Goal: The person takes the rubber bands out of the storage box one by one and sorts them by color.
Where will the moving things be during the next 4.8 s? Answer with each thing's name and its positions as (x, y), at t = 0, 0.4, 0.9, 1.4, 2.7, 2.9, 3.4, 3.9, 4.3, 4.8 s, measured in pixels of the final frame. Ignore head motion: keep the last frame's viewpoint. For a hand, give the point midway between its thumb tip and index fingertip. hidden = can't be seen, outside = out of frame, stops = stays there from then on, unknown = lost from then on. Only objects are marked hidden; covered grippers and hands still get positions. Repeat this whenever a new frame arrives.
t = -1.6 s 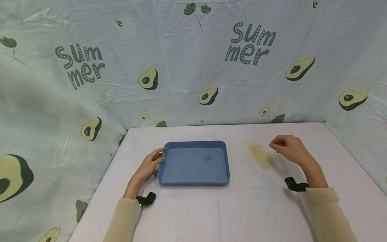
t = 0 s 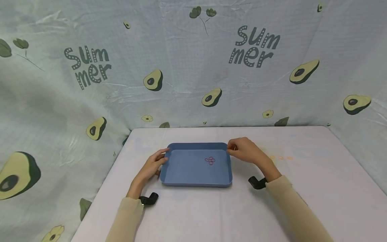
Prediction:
small red rubber band: (213, 160) (213, 160) (213, 160) (213, 160) (213, 159) (213, 160) (213, 158) (217, 155) (222, 152) (235, 151)
right hand: (225, 153) (217, 153) (211, 157) (212, 160) (212, 160) (212, 160) (211, 159) (217, 156) (223, 154) (235, 153)

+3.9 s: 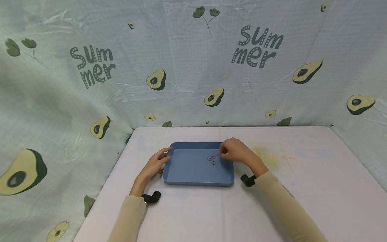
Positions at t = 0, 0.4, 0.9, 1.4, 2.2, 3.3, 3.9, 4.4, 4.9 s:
small red rubber band: (219, 155) (224, 152) (237, 151) (249, 153) (262, 156) (261, 162) stops
right hand: (219, 156) (225, 153) (237, 153) (249, 154) (262, 158) (260, 164) (259, 164) (259, 162) (263, 157)

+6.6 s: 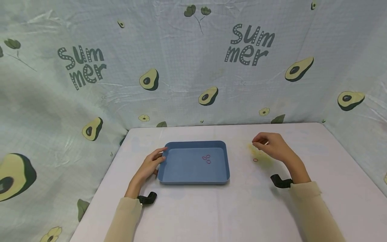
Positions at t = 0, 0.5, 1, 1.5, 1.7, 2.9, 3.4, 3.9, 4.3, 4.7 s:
right hand: (250, 144) (230, 142) (212, 144) (204, 148) (204, 150) (205, 155) stops

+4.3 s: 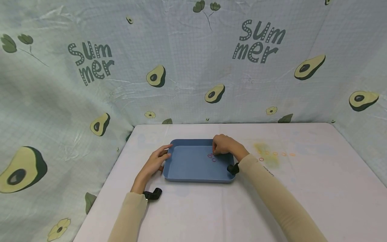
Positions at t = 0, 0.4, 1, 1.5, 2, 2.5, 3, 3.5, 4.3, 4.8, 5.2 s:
small red rubber band: (213, 155) (213, 155) (214, 154) (214, 152) (216, 150) (220, 149) (226, 148) (233, 149) (246, 150) (256, 154) (264, 156)
right hand: (212, 153) (212, 154) (212, 152) (213, 149) (215, 147) (219, 147) (225, 148) (232, 149) (246, 152) (256, 156) (263, 157)

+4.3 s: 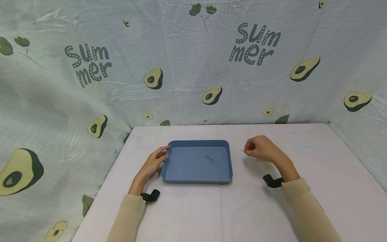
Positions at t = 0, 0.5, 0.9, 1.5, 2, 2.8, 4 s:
small red rubber band: (243, 151) (253, 155) (260, 156) (267, 159) stops
right hand: (243, 153) (253, 157) (260, 158) (267, 160) stops

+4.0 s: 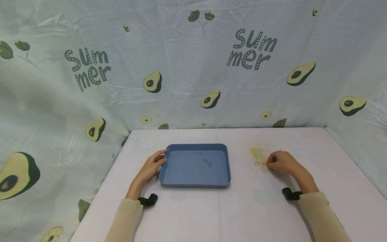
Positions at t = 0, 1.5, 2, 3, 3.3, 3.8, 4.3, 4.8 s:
right hand: (265, 166) (266, 167) (264, 165) (243, 157) (230, 154) (213, 155) (208, 159) (207, 159)

